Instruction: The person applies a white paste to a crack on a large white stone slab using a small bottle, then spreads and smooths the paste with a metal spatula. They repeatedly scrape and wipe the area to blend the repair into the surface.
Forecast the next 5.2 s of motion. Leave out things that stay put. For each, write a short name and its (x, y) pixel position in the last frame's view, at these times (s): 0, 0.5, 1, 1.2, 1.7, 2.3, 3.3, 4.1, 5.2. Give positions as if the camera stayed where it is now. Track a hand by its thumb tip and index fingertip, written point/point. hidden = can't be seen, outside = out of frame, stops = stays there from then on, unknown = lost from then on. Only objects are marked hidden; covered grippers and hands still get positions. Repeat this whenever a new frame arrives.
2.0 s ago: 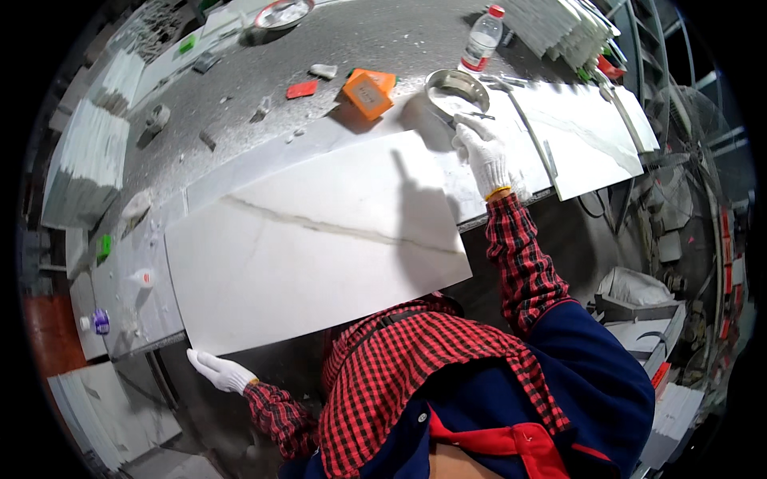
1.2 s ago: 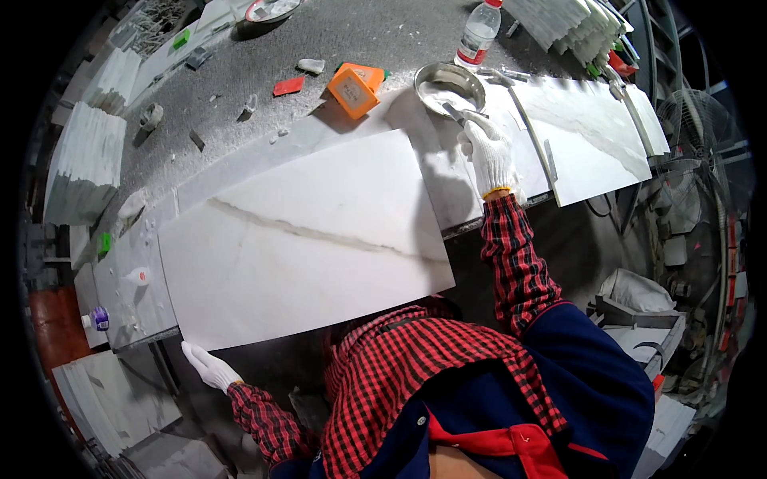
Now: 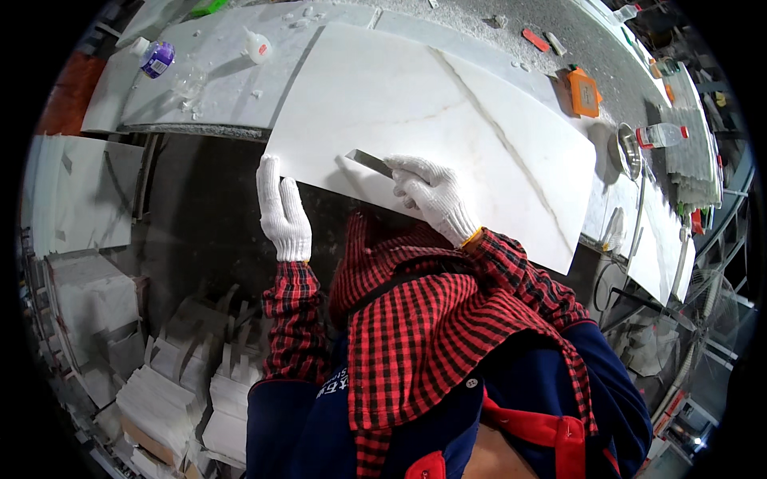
metal scraper blade: (372, 163) (365, 165) (509, 131) (592, 149) (627, 151) (526, 142) (524, 144) (522, 144) (493, 113)
right hand: (400, 178)/(389, 164) (393, 182)/(384, 165) (531, 156)/(521, 144) (601, 173)/(596, 162) (625, 173)/(628, 162) (539, 165)/(537, 152) (535, 167)/(537, 154) (532, 170)/(533, 155) (515, 153)/(506, 136)

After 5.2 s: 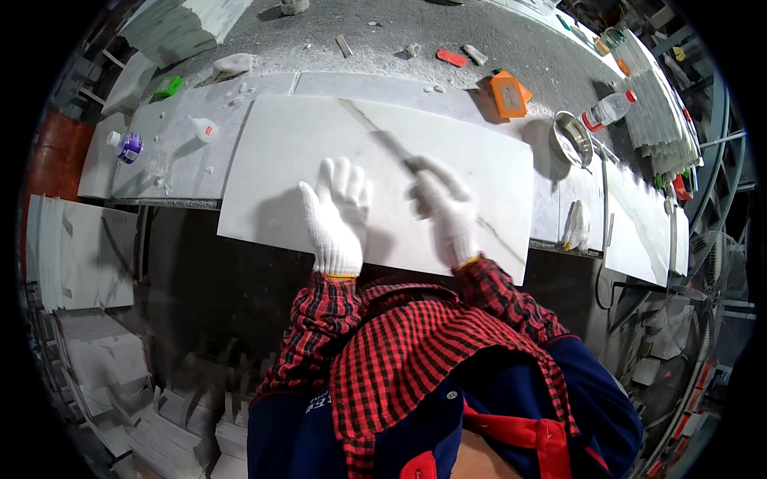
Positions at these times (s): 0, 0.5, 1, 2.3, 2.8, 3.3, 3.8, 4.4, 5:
metal scraper blade: (393, 147) (354, 151) (352, 227) (310, 226) (302, 220) (290, 217) (280, 216) (292, 212) (309, 250)
left hand: (299, 183)/(333, 160) (303, 204)/(326, 189) (335, 219)/(340, 218) (282, 265)/(290, 256) (228, 225)/(211, 219) (235, 213)/(233, 216) (234, 211)/(234, 215) (235, 211)/(234, 214) (232, 222)/(218, 204)
right hand: (421, 180)/(414, 165) (383, 172)/(377, 158) (371, 250)/(368, 219) (326, 245)/(320, 230) (315, 235)/(311, 212) (310, 237)/(308, 218) (301, 233)/(291, 212) (305, 229)/(287, 207) (328, 263)/(315, 241)

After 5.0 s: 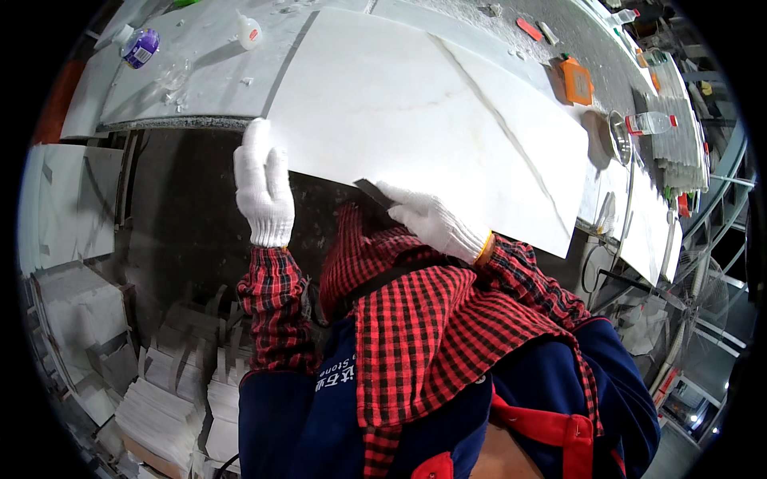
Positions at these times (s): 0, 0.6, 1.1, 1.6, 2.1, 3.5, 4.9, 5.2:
metal scraper blade: (373, 193) (330, 145) (347, 145) (326, 144) (311, 183) (310, 195) (427, 179) (440, 173)
left hand: (274, 148)/(257, 123) (266, 141)/(268, 139) (267, 144)/(269, 143) (266, 142)/(268, 142) (263, 141)/(268, 137) (234, 206)/(228, 182) (442, 204)/(446, 207) (453, 200)/(453, 208)
right hand: (396, 211)/(381, 183) (359, 165)/(338, 137) (366, 164)/(342, 135) (354, 168)/(346, 142) (335, 201)/(325, 180) (343, 209)/(315, 184) (462, 223)/(458, 178) (578, 178)/(586, 159)

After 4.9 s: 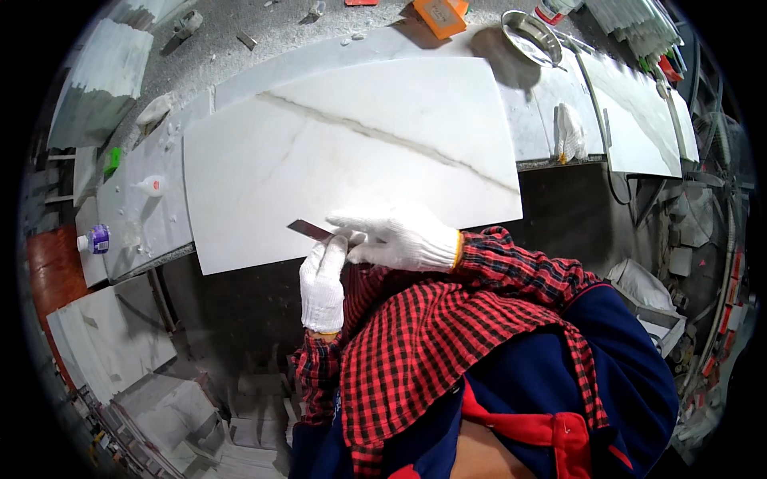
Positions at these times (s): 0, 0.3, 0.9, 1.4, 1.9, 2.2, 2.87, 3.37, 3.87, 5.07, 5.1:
metal scraper blade: (310, 230) (323, 216) (351, 168) (385, 150) (401, 147) (404, 143) (406, 140) (396, 125) (407, 133) (349, 144) (345, 146)
metal scraper blade: (548, 61) (548, 61) (537, 60) (538, 60) (403, 132) (401, 130) (408, 114) (443, 96) (460, 65) (513, 78) (522, 72)
left hand: (337, 241)/(351, 237) (345, 233)/(357, 235) (366, 195)/(366, 183) (395, 174)/(400, 173) (408, 167)/(415, 179) (410, 166)/(417, 177) (409, 164)/(415, 176) (398, 151)/(401, 155) (407, 170)/(402, 160) (361, 169)/(370, 177) (358, 172)/(367, 179)
right hand: (359, 251)/(337, 213) (486, 123)/(487, 94) (554, 70)/(550, 64) (561, 81)/(548, 80) (439, 135)/(432, 144) (434, 140)/(430, 148) (436, 135)/(432, 137) (475, 123)/(467, 125) (482, 93)/(479, 95) (530, 96)/(524, 101) (541, 89)/(536, 94)

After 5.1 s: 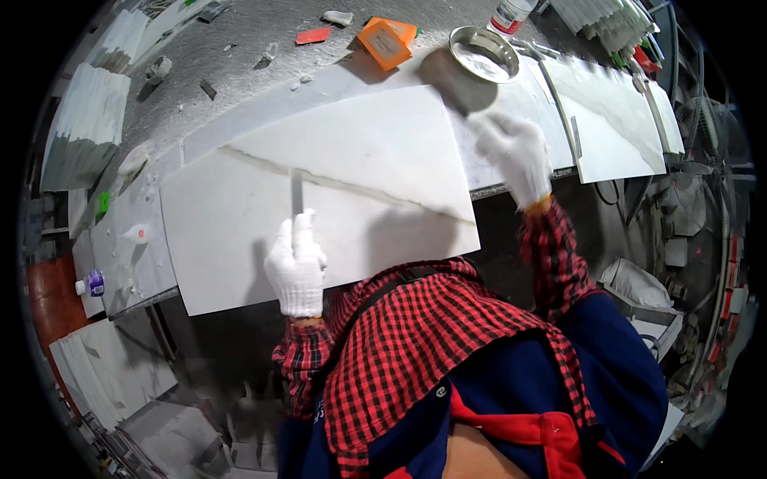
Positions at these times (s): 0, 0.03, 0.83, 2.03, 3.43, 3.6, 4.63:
metal scraper blade: (296, 192) (292, 194) (369, 201) (511, 165) hidden hidden hidden
metal scraper blade: (455, 103) (466, 94) (505, 73) (505, 73) (505, 73) (505, 73) hidden
left hand: (307, 215)/(319, 220) (305, 218)/(316, 222) (373, 236)/(381, 225) (195, 336)/(191, 339) (199, 192)/(181, 181) (185, 237)/(166, 227) (178, 284)/(193, 281)
right hand: (473, 121)/(471, 124) (487, 110)/(486, 114) (470, 203)/(463, 195) (497, 179)/(484, 177) (508, 129)/(517, 100) (499, 187)/(514, 166) (492, 243)/(468, 243)

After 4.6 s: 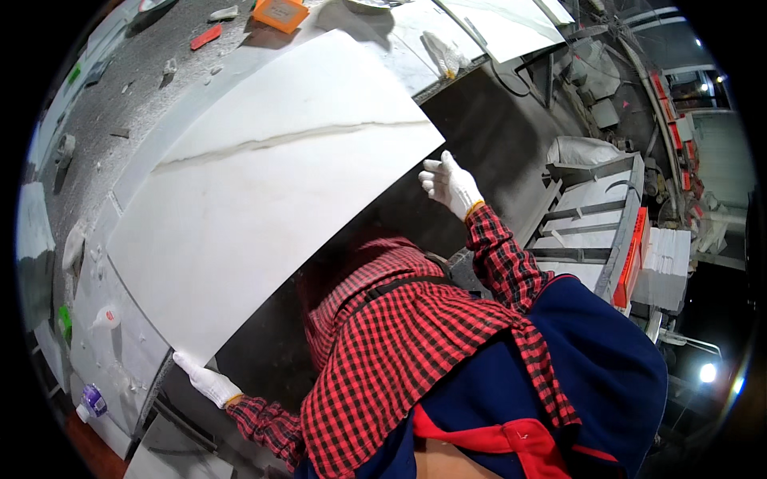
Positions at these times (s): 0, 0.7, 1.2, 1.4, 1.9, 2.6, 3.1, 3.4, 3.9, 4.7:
large white veined stone slab: (266, 186) (272, 193) (269, 196) (269, 196) (266, 210) (278, 197) (274, 198) (277, 193) (280, 192) (270, 190)
left hand: (173, 353)/(187, 345) (186, 364)/(197, 352) (210, 368)/(215, 358) (212, 366)/(218, 359) (215, 372)/(217, 359) (218, 362)/(224, 349) (213, 360)/(205, 362) (238, 262)/(201, 244) (122, 271)/(99, 270) (131, 296)/(111, 299)
right hand: (447, 149)/(425, 163) (449, 128)/(430, 135) (452, 141)/(433, 145) (452, 141)/(433, 144) (419, 126)/(417, 111) (451, 162)/(456, 163) (445, 110)/(436, 122) (441, 107)/(432, 119) (444, 112)/(437, 129) (352, 130)/(360, 92)

